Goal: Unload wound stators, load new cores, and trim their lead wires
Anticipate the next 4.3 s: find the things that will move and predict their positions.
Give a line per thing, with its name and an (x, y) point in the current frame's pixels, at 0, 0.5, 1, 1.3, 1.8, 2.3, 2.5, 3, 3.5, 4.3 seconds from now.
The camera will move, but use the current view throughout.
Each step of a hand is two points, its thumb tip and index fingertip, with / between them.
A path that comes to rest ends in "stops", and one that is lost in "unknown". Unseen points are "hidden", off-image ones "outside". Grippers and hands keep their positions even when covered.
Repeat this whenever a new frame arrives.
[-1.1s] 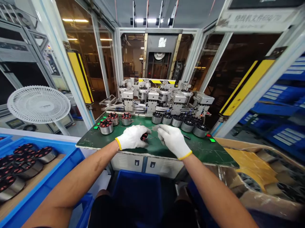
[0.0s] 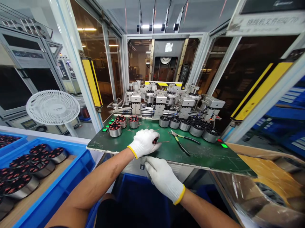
copper-wound stator: (154, 142) (154, 142) (150, 142) (150, 142) (150, 144) (151, 141) (150, 139) (152, 144) (151, 147) (150, 143)
left hand: (161, 145)/(157, 139) (159, 144)/(158, 138) (151, 164)/(158, 162) (148, 155)/(157, 152) (159, 131)/(163, 132) (155, 148)/(157, 145) (155, 151)/(158, 145) (157, 145)/(157, 143) (155, 148)/(158, 143) (153, 151)/(152, 132)
right hand: (146, 163)/(145, 168) (170, 146)/(168, 146) (168, 148)/(167, 148) (170, 143)/(164, 140) (162, 155)/(161, 154) (161, 158)/(159, 156) (159, 163)/(157, 161) (165, 151)/(164, 153) (177, 134)/(170, 131) (159, 178)/(158, 173)

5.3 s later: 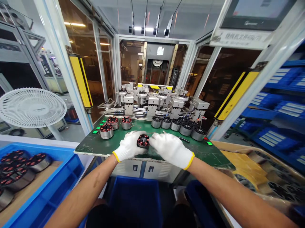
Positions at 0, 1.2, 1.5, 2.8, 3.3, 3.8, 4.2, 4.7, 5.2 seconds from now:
left hand: (146, 151)/(146, 134) (141, 152)/(148, 137) (141, 153)/(149, 136) (139, 152)/(148, 140) unknown
right hand: (155, 143)/(154, 144) (144, 157)/(140, 164) (140, 188)/(140, 197) (160, 153)/(158, 154) (144, 130)/(146, 131) (147, 150)/(146, 145) (156, 150)/(153, 141) (149, 158)/(149, 161) (157, 149)/(153, 144)

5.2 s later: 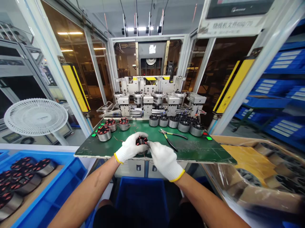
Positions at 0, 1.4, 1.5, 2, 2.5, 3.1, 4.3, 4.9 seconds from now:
left hand: (146, 147)/(147, 137) (152, 136)/(155, 138) (151, 136)/(154, 136) (142, 152)/(146, 148) (147, 147)/(145, 146) (147, 148)/(146, 146) (144, 152)/(144, 137) (143, 153)/(144, 137)
right hand: (152, 148)/(149, 143) (150, 159)/(148, 158) (150, 160)/(148, 159) (147, 152)/(146, 148) (148, 158)/(148, 159) (153, 152)/(152, 153) (151, 145)/(147, 152) (148, 146)/(145, 155)

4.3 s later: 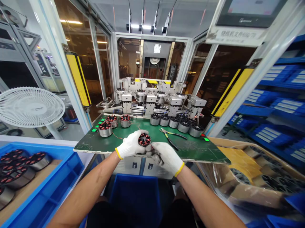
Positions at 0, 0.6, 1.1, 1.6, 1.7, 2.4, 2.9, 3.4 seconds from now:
left hand: (147, 150)/(147, 134) (146, 150)/(147, 135) (141, 151)/(148, 137) (139, 153)/(146, 134) (138, 152)/(143, 131) (146, 150)/(146, 136) (149, 151)/(144, 138) (146, 150)/(147, 139)
right hand: (154, 142)/(150, 149) (153, 144)/(148, 152) (146, 153)/(142, 157) (141, 183)/(139, 191) (152, 178)/(150, 185) (159, 145)/(155, 145) (147, 130)/(143, 125) (151, 137)/(147, 140)

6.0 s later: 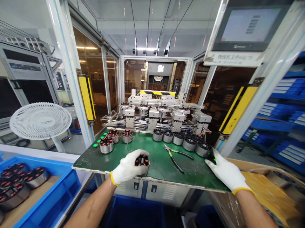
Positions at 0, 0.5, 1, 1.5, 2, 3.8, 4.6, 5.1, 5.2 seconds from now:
copper-wound stator: (142, 164) (142, 164) (142, 165) (142, 164) (145, 155) (148, 152) (146, 154) stops
green and black cutting pliers: (173, 154) (173, 154) (173, 154) (173, 154) (175, 163) (139, 97) (148, 116) (156, 133) (163, 145)
left hand: (143, 168)/(148, 156) (143, 168)/(148, 156) (143, 168)/(147, 156) (143, 169)/(147, 156) (146, 162)/(151, 152) (149, 157)/(155, 152) (151, 158)/(157, 154) (146, 163)/(151, 153) (146, 162)/(151, 152)

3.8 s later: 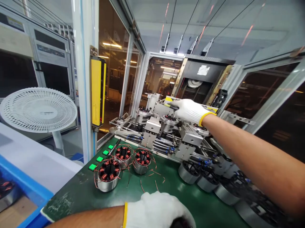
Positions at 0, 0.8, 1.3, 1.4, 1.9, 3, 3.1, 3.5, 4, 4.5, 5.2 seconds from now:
copper-wound stator: (180, 224) outside outside outside outside outside outside outside outside outside outside
green and black cutting pliers: (172, 106) (193, 150) (216, 200) (222, 227) (189, 222) stops
right hand: (178, 113)/(173, 107) (155, 111)/(155, 108) (235, 220)/(213, 193) outside/(228, 220) outside outside outside outside outside outside outside

